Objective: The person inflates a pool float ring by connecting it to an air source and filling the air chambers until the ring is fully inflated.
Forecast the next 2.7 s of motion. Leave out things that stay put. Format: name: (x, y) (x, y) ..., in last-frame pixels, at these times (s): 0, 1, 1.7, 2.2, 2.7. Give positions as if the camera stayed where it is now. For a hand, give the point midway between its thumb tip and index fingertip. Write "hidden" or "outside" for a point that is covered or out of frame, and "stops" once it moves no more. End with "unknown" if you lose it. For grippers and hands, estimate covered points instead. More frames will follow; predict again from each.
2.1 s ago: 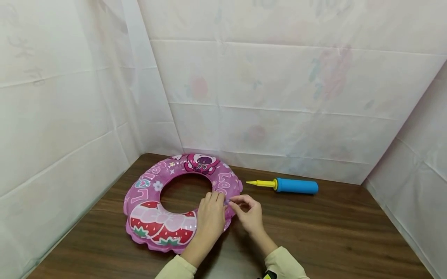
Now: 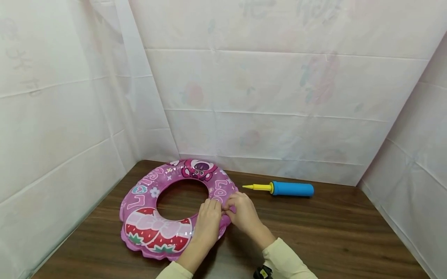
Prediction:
left hand: (215, 210) (214, 212) (151, 201) (120, 192) (124, 197)
right hand: (217, 212) (217, 211) (229, 202) (230, 197) (227, 197)

